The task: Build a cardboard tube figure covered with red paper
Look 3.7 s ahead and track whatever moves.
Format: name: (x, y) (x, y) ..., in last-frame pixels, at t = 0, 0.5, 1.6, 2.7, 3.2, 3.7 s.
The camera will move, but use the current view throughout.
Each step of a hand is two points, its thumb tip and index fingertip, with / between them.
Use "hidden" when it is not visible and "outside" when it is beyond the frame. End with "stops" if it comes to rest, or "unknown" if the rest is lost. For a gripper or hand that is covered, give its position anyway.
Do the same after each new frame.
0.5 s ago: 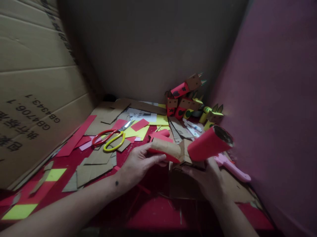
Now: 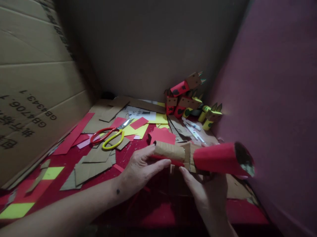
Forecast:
cardboard tube figure with red paper: (193, 157) (195, 160) (188, 142) (190, 142) stops
left hand: (170, 161)/(172, 155) (172, 166)/(175, 154) (171, 156)/(171, 146) (168, 156)/(173, 155) (168, 157)/(173, 157) (168, 154)/(176, 148)
right hand: (180, 162)/(193, 157) (182, 159)/(212, 147) (178, 149)/(166, 149) (182, 148)/(172, 153) (177, 149)/(171, 148) (180, 149)/(171, 147)

